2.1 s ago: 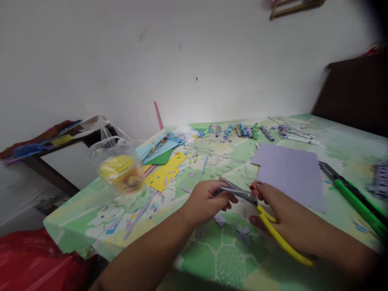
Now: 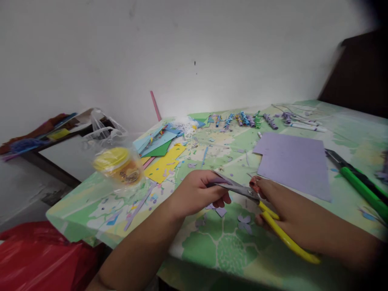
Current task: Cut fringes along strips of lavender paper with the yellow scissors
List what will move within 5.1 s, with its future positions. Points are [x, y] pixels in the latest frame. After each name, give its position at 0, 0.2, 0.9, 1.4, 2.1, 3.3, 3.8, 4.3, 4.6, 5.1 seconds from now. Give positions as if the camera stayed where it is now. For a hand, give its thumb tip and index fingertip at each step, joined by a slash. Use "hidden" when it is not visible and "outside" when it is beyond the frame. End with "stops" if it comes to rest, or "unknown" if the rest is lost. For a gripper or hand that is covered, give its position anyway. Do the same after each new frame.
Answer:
small lavender paper strip: [221, 187] [222, 188] [219, 192] [219, 192] [219, 187] [214, 197] [210, 200] [212, 194] [212, 193] [217, 181]
left hand: [226, 192]/[230, 199] [227, 194]/[232, 202] [235, 202]/[230, 202] [232, 204]/[228, 205] [230, 190]/[233, 197] [234, 199]/[226, 203] [231, 198]/[226, 199] [226, 199]/[224, 197] [227, 194]/[224, 195] [229, 186]/[227, 196]
right hand: [253, 215]/[247, 195] [254, 218]/[248, 196] [252, 211]/[252, 197] [253, 213]/[253, 194] [254, 214]/[253, 194] [255, 212]/[257, 201] [252, 210]/[256, 196] [252, 209]/[258, 197] [253, 206]/[257, 195] [255, 211]/[254, 196]

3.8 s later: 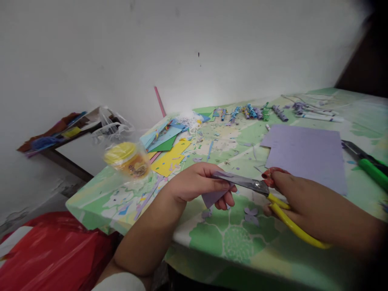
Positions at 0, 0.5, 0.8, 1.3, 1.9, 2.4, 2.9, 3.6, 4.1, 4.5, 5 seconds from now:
small lavender paper strip: [216, 192] [218, 186] [218, 185] [223, 174] [227, 179] [224, 183] [218, 193] [222, 182] [227, 183] [228, 183] [224, 188]
left hand: [238, 189]/[233, 191] [233, 190]/[230, 189] [233, 186]/[230, 187] [235, 178]/[234, 188] [238, 185]/[236, 196] [238, 188]/[235, 196] [242, 199]/[234, 202] [235, 181]/[233, 190] [236, 191]/[238, 200] [237, 188]/[238, 202] [237, 192]/[236, 197]
right hand: [260, 203]/[263, 189] [259, 201]/[265, 190] [260, 199]/[265, 188] [263, 204]/[261, 189] [264, 209]/[259, 190] [264, 207]/[263, 193] [262, 210]/[264, 197] [262, 204]/[261, 191] [265, 213]/[261, 197] [261, 213]/[260, 197] [259, 208]/[258, 194]

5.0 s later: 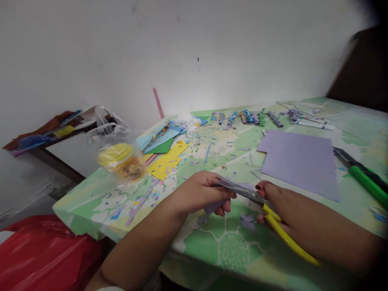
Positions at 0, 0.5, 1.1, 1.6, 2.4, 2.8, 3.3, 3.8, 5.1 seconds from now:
yellow-handled scissors: [263, 204] [262, 202] [264, 204] [264, 206] [261, 203] [263, 194] [265, 192] [265, 197] [264, 204]
small lavender paper strip: [221, 192] [219, 196] [221, 190] [220, 189] [218, 192] [221, 185] [220, 180] [220, 189] [221, 188]
left hand: [234, 197]/[233, 202] [237, 201]/[231, 202] [229, 198]/[231, 200] [229, 200]/[230, 203] [235, 203]/[231, 202] [235, 195]/[233, 195] [232, 180]/[229, 188] [237, 200]/[232, 195] [231, 194]/[229, 206]
right hand: [255, 214]/[254, 199] [257, 212]/[256, 198] [258, 216]/[255, 199] [259, 219]/[256, 201] [255, 213]/[255, 198] [257, 203]/[258, 193] [258, 204]/[259, 191] [259, 212]/[258, 201] [254, 213]/[254, 200]

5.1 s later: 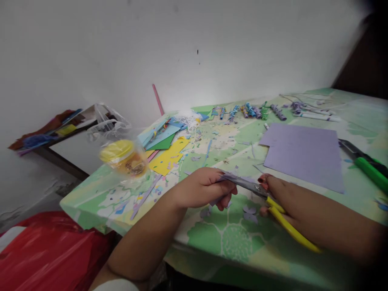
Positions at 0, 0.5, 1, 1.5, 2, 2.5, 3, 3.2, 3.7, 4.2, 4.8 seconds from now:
right hand: [256, 206]/[256, 193] [258, 205]/[257, 191] [260, 210]/[259, 195] [259, 211]/[256, 195] [258, 207]/[256, 192] [258, 210]/[255, 193] [260, 214]/[257, 199] [259, 212]/[258, 200] stops

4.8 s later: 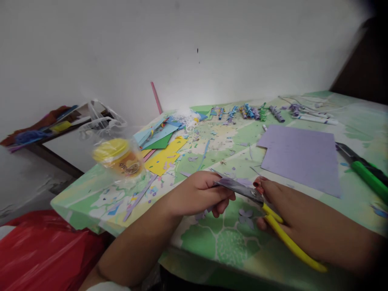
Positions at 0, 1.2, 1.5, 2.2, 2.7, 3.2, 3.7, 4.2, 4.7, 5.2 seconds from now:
yellow-handled scissors: [263, 203] [265, 201] [265, 201] [270, 198] [266, 198] [264, 197] [270, 189] [264, 194] [263, 195] [262, 197]
small lavender paper strip: [225, 185] [222, 183] [224, 183] [222, 181] [222, 181] [220, 183] [214, 185] [215, 180] [221, 181] [221, 183]
left hand: [234, 193]/[232, 204] [233, 190]/[225, 206] [230, 191]/[229, 200] [228, 190]/[231, 201] [233, 185]/[227, 203] [227, 190]/[227, 198] [229, 181]/[227, 187] [228, 178]/[224, 185] [231, 185]/[230, 190] [230, 189]/[229, 197]
right hand: [256, 214]/[251, 192] [258, 212]/[253, 192] [255, 209]/[255, 195] [258, 210]/[258, 190] [257, 213]/[256, 196] [257, 208]/[260, 195] [264, 201]/[265, 190] [257, 205]/[259, 199] [256, 209]/[255, 195] [256, 209]/[259, 199]

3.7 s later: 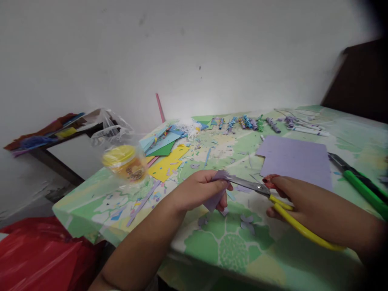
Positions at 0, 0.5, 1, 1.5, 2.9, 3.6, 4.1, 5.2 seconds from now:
yellow-handled scissors: [269, 195] [264, 199] [263, 201] [262, 203] [260, 201] [261, 200] [262, 202] [265, 206]
left hand: [231, 186]/[230, 191] [230, 183]/[227, 189] [233, 190]/[232, 195] [232, 194]/[231, 201] [234, 196]/[232, 200] [232, 192]/[232, 195] [232, 194]/[233, 198] [236, 197]/[235, 202]
right hand: [264, 206]/[265, 196] [258, 210]/[260, 205] [257, 214]/[256, 201] [257, 214]/[260, 205] [255, 211]/[255, 200] [255, 213]/[254, 199] [255, 212]/[257, 203] [257, 220]/[256, 202]

